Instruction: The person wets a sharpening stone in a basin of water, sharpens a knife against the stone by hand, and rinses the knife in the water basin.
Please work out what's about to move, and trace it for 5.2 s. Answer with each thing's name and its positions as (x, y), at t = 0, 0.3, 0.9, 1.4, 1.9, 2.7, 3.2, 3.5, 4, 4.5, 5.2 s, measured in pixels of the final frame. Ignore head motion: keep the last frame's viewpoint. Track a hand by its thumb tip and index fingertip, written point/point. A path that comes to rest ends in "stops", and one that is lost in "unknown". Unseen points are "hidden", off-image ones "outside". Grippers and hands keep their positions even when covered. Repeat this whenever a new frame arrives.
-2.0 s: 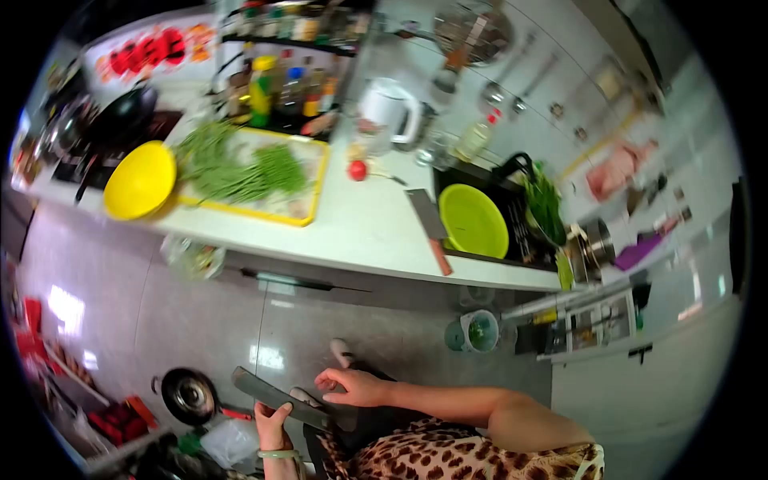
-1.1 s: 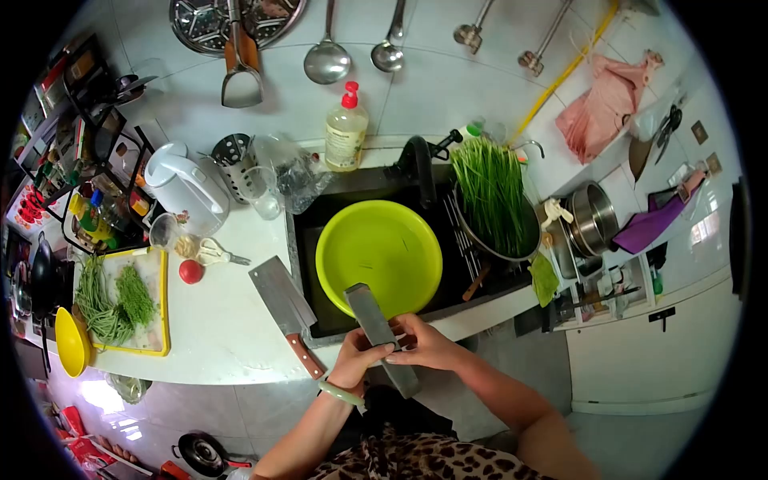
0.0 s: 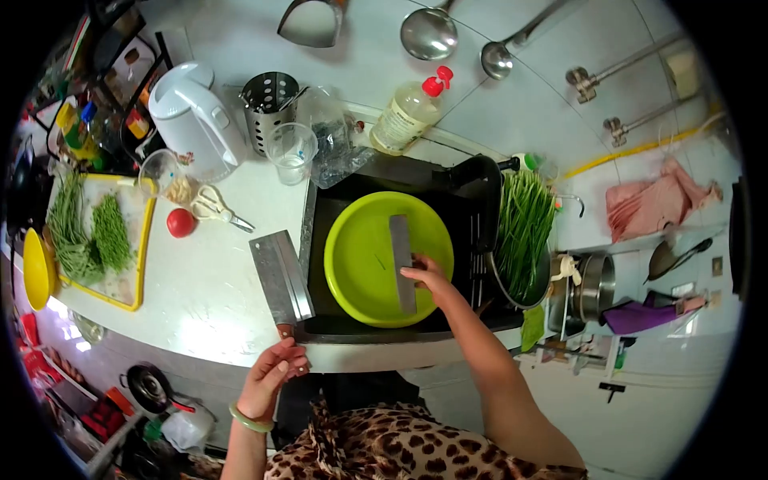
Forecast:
gray rectangular sharpening stone: (402, 264) (412, 274) (409, 278) (389, 279) (362, 274) (370, 254) stops
right hand: (392, 254)/(400, 242) (417, 259)/(399, 256) (415, 261)/(396, 260) (382, 272)/(379, 247) (368, 291)/(391, 242) (436, 337)/(437, 317) (441, 344)/(445, 324) (443, 342)/(445, 322) (441, 341)/(441, 322) stops

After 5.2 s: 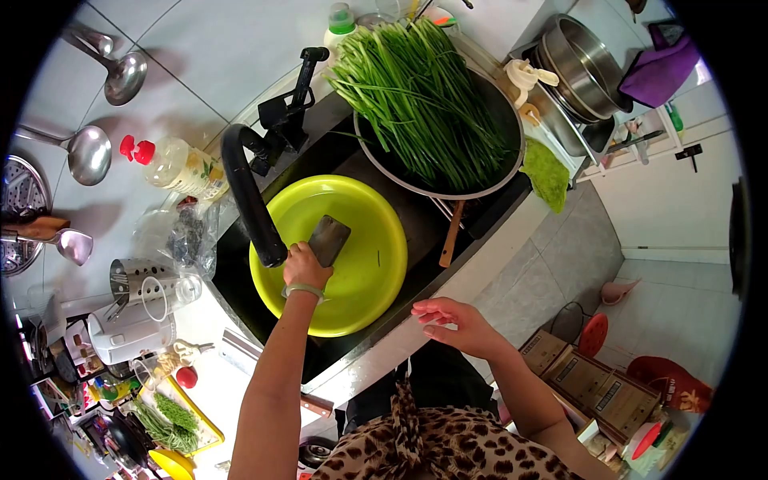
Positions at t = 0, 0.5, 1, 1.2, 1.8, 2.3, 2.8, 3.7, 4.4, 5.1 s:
left hand: (318, 252)/(293, 231) (318, 252)/(292, 230) (319, 252)/(293, 232) (319, 251)/(298, 233) (321, 251)/(303, 233) (323, 250)/(303, 230) (322, 251)/(300, 228) (320, 249)/(304, 231) (324, 250)/(304, 230) (325, 252)/(307, 237)

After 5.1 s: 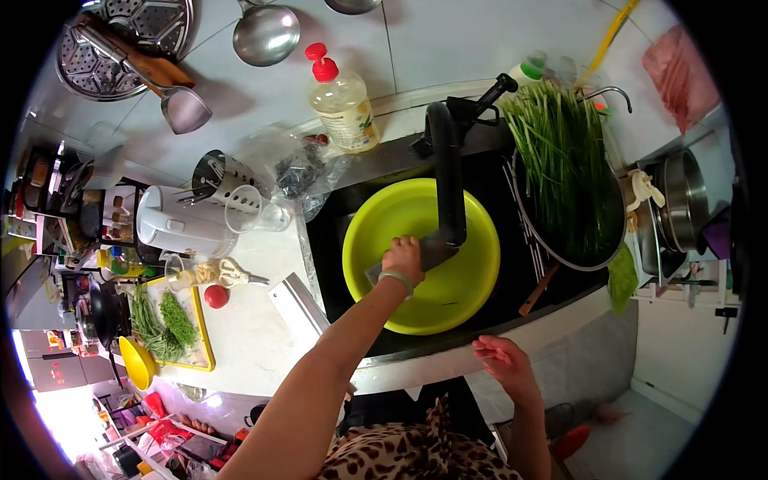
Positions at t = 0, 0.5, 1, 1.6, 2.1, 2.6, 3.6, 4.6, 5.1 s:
gray rectangular sharpening stone: (412, 259) (412, 259) (413, 273) (340, 319) (256, 353) (265, 359) (286, 350) (283, 343) (283, 343)
cleaver with wooden handle: (299, 311) (299, 311) (299, 311) (299, 311) (299, 311) (313, 313) (447, 273) (422, 255) (306, 380)
left hand: (409, 256)/(399, 234) (408, 256)/(401, 229) (406, 254)/(397, 242) (310, 307)/(350, 281) (250, 340)/(261, 322) (253, 347)/(260, 332) (273, 333)/(263, 324) (249, 380)/(230, 367) (278, 384)/(272, 374)
right hand: (473, 345)/(473, 322) (475, 347)/(475, 324) (462, 341)/(458, 318) (358, 333)/(364, 279) (269, 357)/(257, 305) (315, 357)/(312, 317) (449, 287)/(458, 292) (451, 279)/(438, 260) (341, 372)/(313, 361)

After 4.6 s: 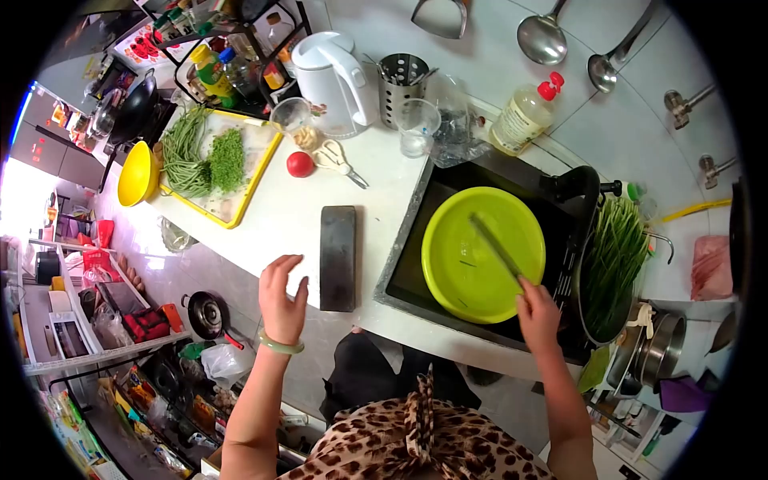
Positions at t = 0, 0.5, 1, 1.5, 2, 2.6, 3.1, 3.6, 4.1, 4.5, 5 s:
gray rectangular sharpening stone: (338, 258) (338, 258) (338, 258) (338, 258) (338, 258) (334, 239) (350, 240) stops
cleaver with wooden handle: (498, 252) (339, 298) (334, 293) (338, 299) (338, 279) (399, 295) (448, 282) (458, 283) (443, 272) (432, 258) (430, 257)
white electric kettle: (331, 84) (331, 84) (331, 84) (331, 84) (331, 84) (331, 84) (331, 84) (331, 84) (331, 84) (333, 80) (336, 69)
left hand: (295, 266)/(290, 241) (301, 288)/(308, 274) (295, 280)/(306, 267) (300, 284)/(309, 272) (305, 270)/(311, 252) (335, 217)/(317, 169) (366, 144)/(360, 120) (375, 94)/(378, 92) (376, 108)/(380, 108) (336, 113)/(345, 116) (334, 92)/(342, 96)
right hand: (508, 281)/(510, 262) (370, 308)/(356, 283) (367, 307)/(353, 273) (368, 310)/(358, 278) (368, 295)/(358, 263) (417, 323)/(420, 288) (452, 319)/(464, 284) (456, 318)/(471, 286) (436, 311)/(452, 280) (424, 297)/(437, 267) (422, 296)/(437, 267)

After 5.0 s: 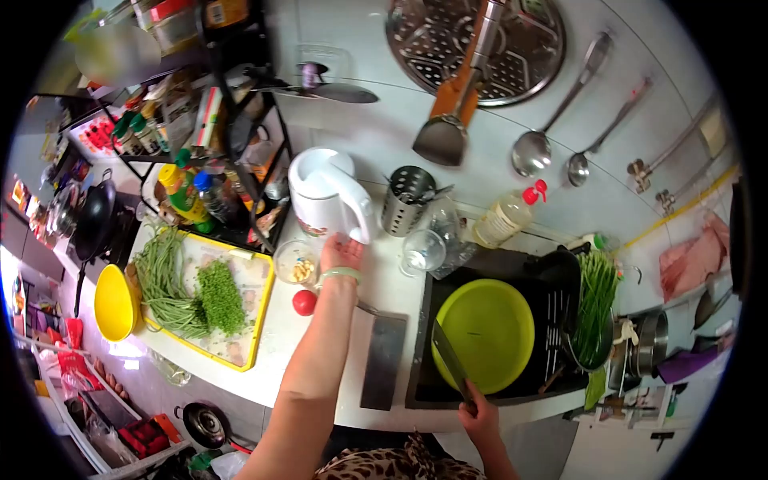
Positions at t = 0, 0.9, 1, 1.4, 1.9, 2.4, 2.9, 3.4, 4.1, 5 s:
gray rectangular sharpening stone: (384, 362) (384, 362) (384, 362) (384, 362) (384, 362) (384, 362) (384, 362) (393, 314) (390, 273) (390, 273)
cleaver with wooden handle: (451, 359) (461, 380) (460, 382) (459, 396) (482, 396) (480, 380) (442, 378) (456, 373) (416, 315) (392, 341)
empty clear plastic cup: (422, 252) (406, 257) (408, 260) (501, 255) (524, 235) stops
cream-handled scissors: (364, 306) (364, 306) (364, 306) (364, 306) (364, 306) (347, 290) (331, 310) stops
left hand: (325, 214)/(332, 215) (392, 238)/(389, 224) (393, 242)/(394, 226) (499, 236)/(499, 222) (525, 219)/(518, 208) (390, 283)/(392, 270) (355, 340)/(344, 307) (388, 323)/(365, 281) (365, 299)/(373, 276) (356, 305)/(359, 315)
right hand: (453, 392)/(460, 365) (463, 411)/(475, 384) (463, 413)/(476, 386) (460, 423)/(473, 397) (468, 423)/(481, 405) (472, 412)/(480, 390) (445, 411)/(452, 384) (451, 403)/(459, 379) (441, 328)/(436, 301) (453, 344)/(454, 327)

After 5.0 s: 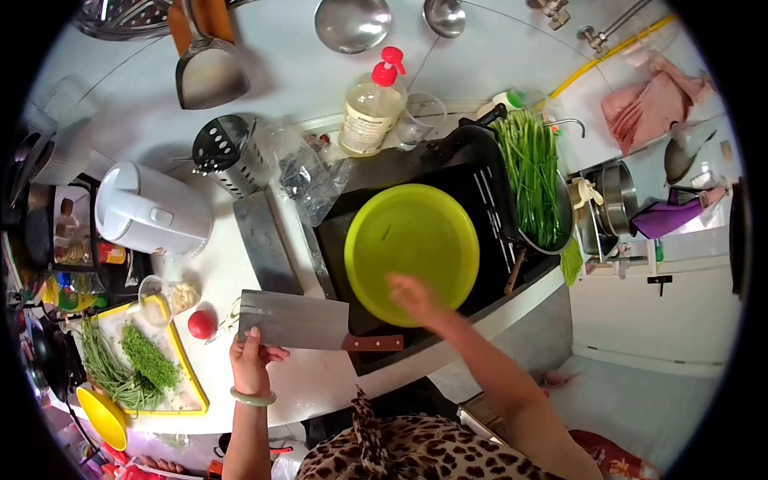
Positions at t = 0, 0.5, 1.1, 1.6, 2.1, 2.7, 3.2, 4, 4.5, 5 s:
cleaver with wooden handle: (302, 323) (296, 326) (290, 329) (293, 327) (301, 328) (292, 333) (298, 292) (308, 295) (292, 289) (271, 260)
left hand: (242, 306)/(256, 310) (234, 321)/(250, 322) (233, 326)/(247, 327) (235, 325)/(250, 327) (240, 327)/(255, 327) (239, 333)/(251, 333) (241, 292)/(258, 294) (241, 267)/(248, 283) (234, 266)/(241, 282) (214, 242)/(224, 257)
right hand: (384, 285)/(379, 264) (367, 249)/(367, 251) (262, 238)/(259, 235) (391, 232)/(393, 231) (331, 235)/(335, 250) (240, 222)/(254, 226) (302, 268)/(287, 243) (342, 300)/(316, 272) (322, 280)/(295, 255) (304, 258)/(278, 234)

